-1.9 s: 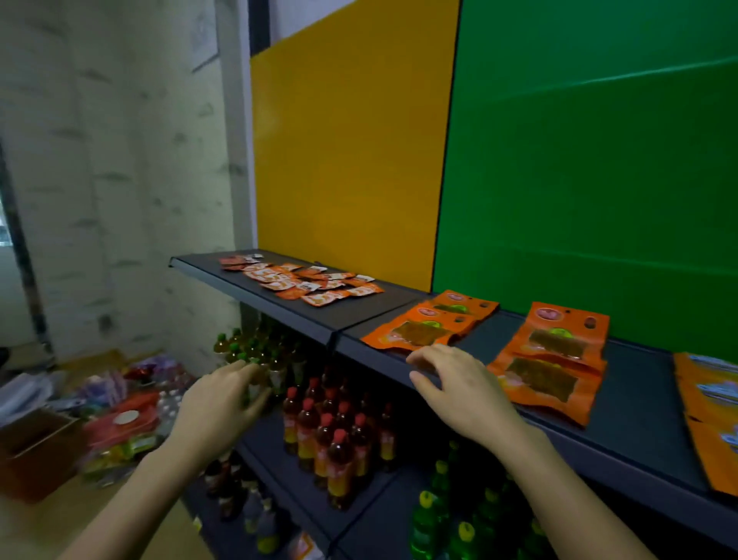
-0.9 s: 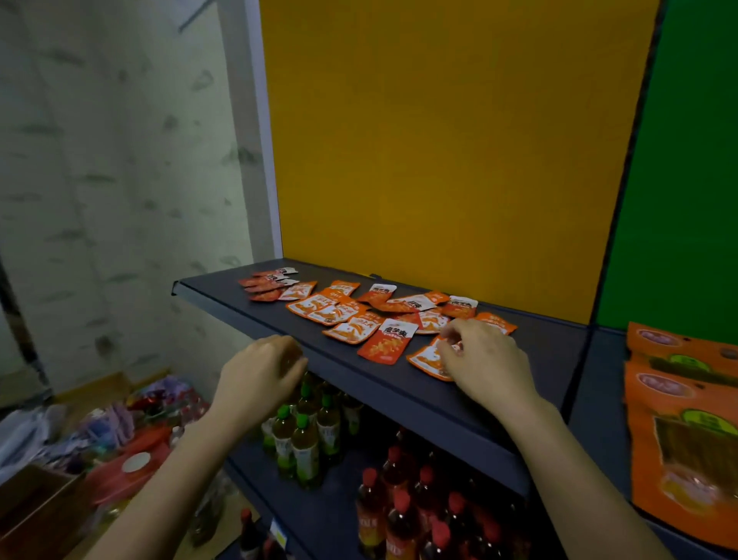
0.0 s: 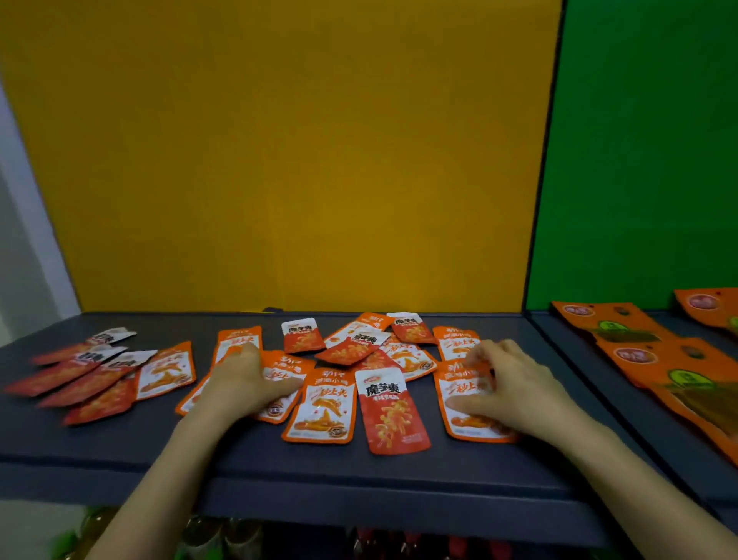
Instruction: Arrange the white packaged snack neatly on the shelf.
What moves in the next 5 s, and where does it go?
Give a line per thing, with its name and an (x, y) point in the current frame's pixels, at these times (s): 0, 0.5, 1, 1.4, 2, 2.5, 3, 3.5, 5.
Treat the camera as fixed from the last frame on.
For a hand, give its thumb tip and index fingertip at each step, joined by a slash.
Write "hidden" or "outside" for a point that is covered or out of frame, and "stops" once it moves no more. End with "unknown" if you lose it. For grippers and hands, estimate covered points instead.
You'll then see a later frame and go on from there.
white and orange snack packet: (473, 404) (479, 324) (471, 341) (478, 341) (481, 337) (484, 330) outside hidden hidden
white and orange snack packet: (457, 344) (457, 344) (457, 344) (467, 352) (473, 351) (476, 343) (698, 350) outside outside
white and orange snack packet: (280, 383) (232, 354) (238, 381) (234, 374) (242, 346) (247, 334) (361, 280) outside outside
white and orange snack packet: (202, 391) (231, 380) (243, 380) (252, 380) (256, 346) (262, 338) (395, 273) outside outside
white and orange snack packet: (238, 344) (238, 344) (238, 344) (238, 344) (254, 342) (263, 335) hidden hidden hidden
left hand: (302, 372)/(261, 357) (248, 344)/(220, 331) (255, 373)/(210, 359) (250, 374)/(227, 350) (255, 338)/(214, 333) (256, 338)/(235, 328) (381, 266)/(382, 264) outside outside
right hand: (442, 398)/(460, 353) (463, 322)/(468, 308) (454, 350)/(474, 341) (457, 350)/(467, 346) (462, 347)/(485, 333) (471, 339)/(489, 320) (708, 349)/(713, 320) unknown

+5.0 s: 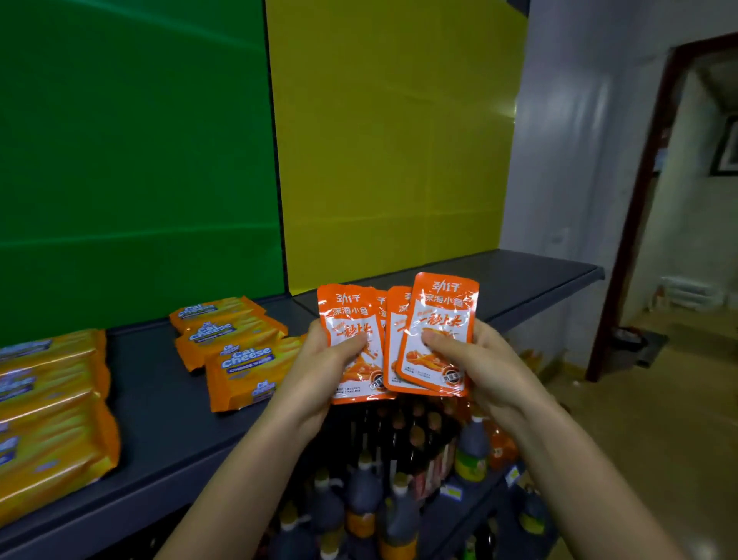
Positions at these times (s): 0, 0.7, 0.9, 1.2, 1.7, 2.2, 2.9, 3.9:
white and orange snack packet: (437, 333) (397, 285) (376, 288) (357, 276) (333, 295) (329, 294) hidden (332, 293)
white and orange snack packet: (402, 341) (380, 293) (356, 301) (336, 291) (310, 276) (320, 279) (368, 275) (352, 313)
white and orange snack packet: (352, 343) (381, 300) (356, 305) (329, 297) (300, 277) (309, 278) (344, 281) (337, 296)
white and orange snack packet: (378, 337) hidden hidden hidden hidden hidden (342, 274) (340, 289)
left hand: (367, 334)/(359, 319) (378, 282)/(388, 288) (366, 296)/(366, 296) (336, 290)/(330, 288) (305, 277)/(310, 275) (317, 278)/(320, 277) (334, 276)/(338, 276) (328, 291)/(332, 292)
right hand: (419, 331)/(412, 321) (389, 284)/(385, 279) (370, 285)/(368, 280) (359, 269)/(354, 270) (340, 286)/(338, 290) (336, 271)/(341, 279) (358, 263)/(361, 258) (352, 301)/(359, 295)

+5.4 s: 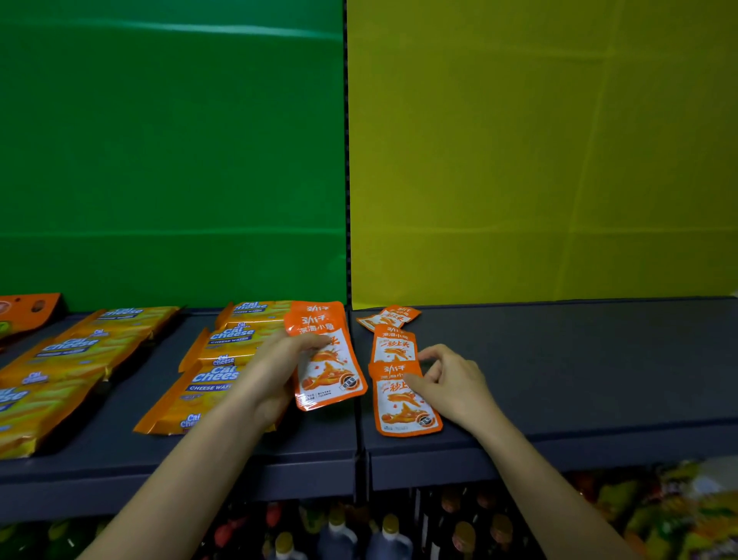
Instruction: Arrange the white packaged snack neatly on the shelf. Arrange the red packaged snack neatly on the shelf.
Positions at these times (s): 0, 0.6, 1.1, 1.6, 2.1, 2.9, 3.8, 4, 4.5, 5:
white and orange snack packet: (326, 359) (438, 347) (533, 305) (477, 307) (469, 319) (546, 332) hidden hidden hidden hidden
white and orange snack packet: (317, 329) (423, 325) (522, 342) (523, 346) (522, 348) (563, 363) hidden hidden hidden hidden
left hand: (337, 341)/(336, 336) (435, 319)/(441, 318) (498, 343)/(487, 335) (497, 336)/(464, 339) (493, 337)/(459, 338) outside unknown
right hand: (404, 366)/(416, 350) (434, 340)/(439, 348) (536, 300)/(533, 302) (479, 308)/(472, 311) (474, 312)/(480, 317) (374, 424)/(346, 429) outside outside outside unknown

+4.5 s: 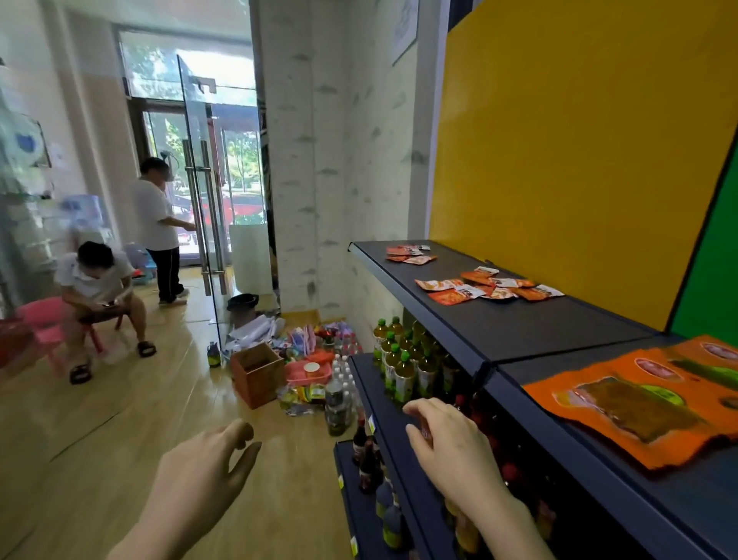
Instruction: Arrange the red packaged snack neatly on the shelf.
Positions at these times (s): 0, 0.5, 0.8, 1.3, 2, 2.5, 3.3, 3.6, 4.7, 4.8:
white and orange snack packet: (438, 284) (438, 284) (438, 284) (438, 284) (438, 284) (436, 284) (509, 291) (515, 304) (521, 281) (524, 271)
white and orange snack packet: hidden (499, 294) (499, 294) (499, 294) (499, 294) (499, 294) (499, 294) (501, 286) (508, 257) (514, 244)
white and orange snack packet: (420, 260) (420, 260) (420, 260) (420, 260) (420, 260) (430, 265) (468, 246) (501, 264) (498, 226) (490, 211)
white and orange snack packet: hidden hidden (516, 283) (516, 283) (516, 283) (516, 283) (516, 283) (516, 283) (509, 248) (503, 233)
left hand: (268, 434)/(260, 431) (296, 326)/(293, 327) (317, 283)/(316, 283) (371, 258)/(370, 261) (420, 251)/(418, 254) (434, 264)/(434, 251) (471, 251)/(476, 246) (504, 270)/(505, 270) (501, 229)/(506, 224) (494, 214)/(500, 209)
right hand: (405, 411)/(397, 395) (367, 315)/(365, 306) (374, 272)/(375, 265) (431, 271)/(440, 271) (425, 267)/(444, 270) (422, 272)/(441, 267) (487, 275)/(513, 277) (492, 286)/(522, 293) (508, 262)/(519, 265) (511, 250)/(524, 253)

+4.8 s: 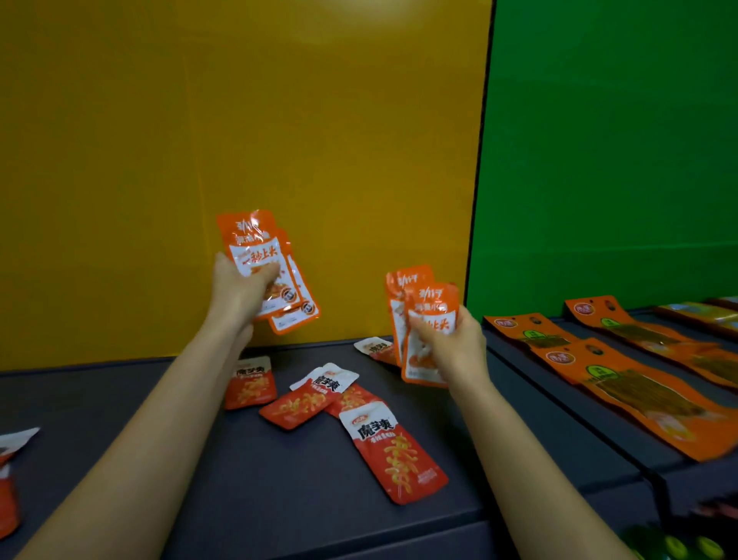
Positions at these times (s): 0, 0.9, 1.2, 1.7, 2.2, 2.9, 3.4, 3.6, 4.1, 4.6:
white and orange snack packet: (430, 335) outside outside outside outside outside outside outside outside outside
white and orange snack packet: (407, 306) outside outside outside outside outside outside outside outside outside
white and orange snack packet: (259, 263) outside outside outside outside outside outside outside outside outside
white and orange snack packet: (291, 294) outside outside outside outside outside outside outside outside outside
left hand: (277, 267)/(261, 255) outside outside outside outside outside outside outside outside outside
right hand: (409, 316)/(422, 312) outside outside outside outside outside outside outside outside outside

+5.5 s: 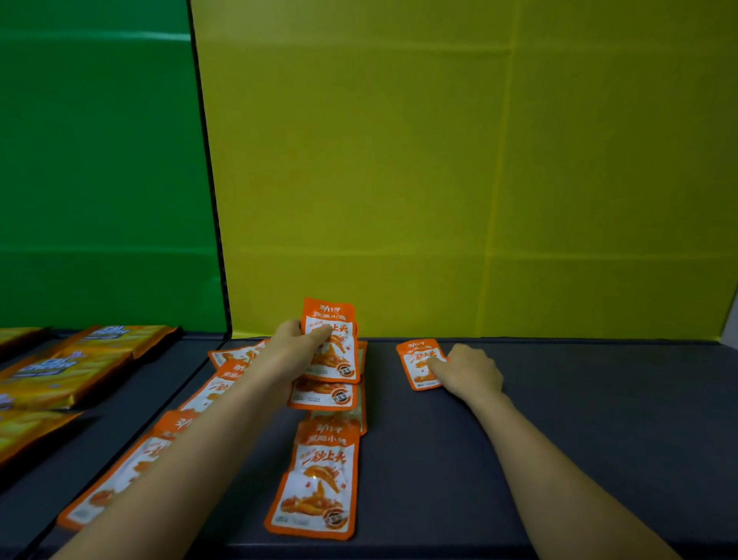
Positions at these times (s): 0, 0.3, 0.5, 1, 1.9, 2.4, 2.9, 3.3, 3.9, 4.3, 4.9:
white and orange snack packet: (330, 341) (349, 349) (376, 360) (502, 396) (454, 398) (456, 408) (456, 408) hidden hidden hidden hidden
white and orange snack packet: (323, 389) (334, 396) (356, 408) (468, 463) (441, 462) (439, 459) (439, 459) hidden hidden hidden hidden
left hand: (334, 324)/(333, 330) (350, 331)/(340, 335) (374, 338)/(364, 342) (485, 439)/(466, 411) (461, 435)/(429, 435) (435, 410)/(409, 405) (5, 489)/outside outside unknown
right hand: (432, 355)/(451, 360) (433, 347)/(461, 350) (422, 309)/(426, 348) (479, 361)/(494, 369) (444, 365)/(461, 353) (453, 364)/(469, 354) (290, 385)/(275, 375) outside outside outside outside

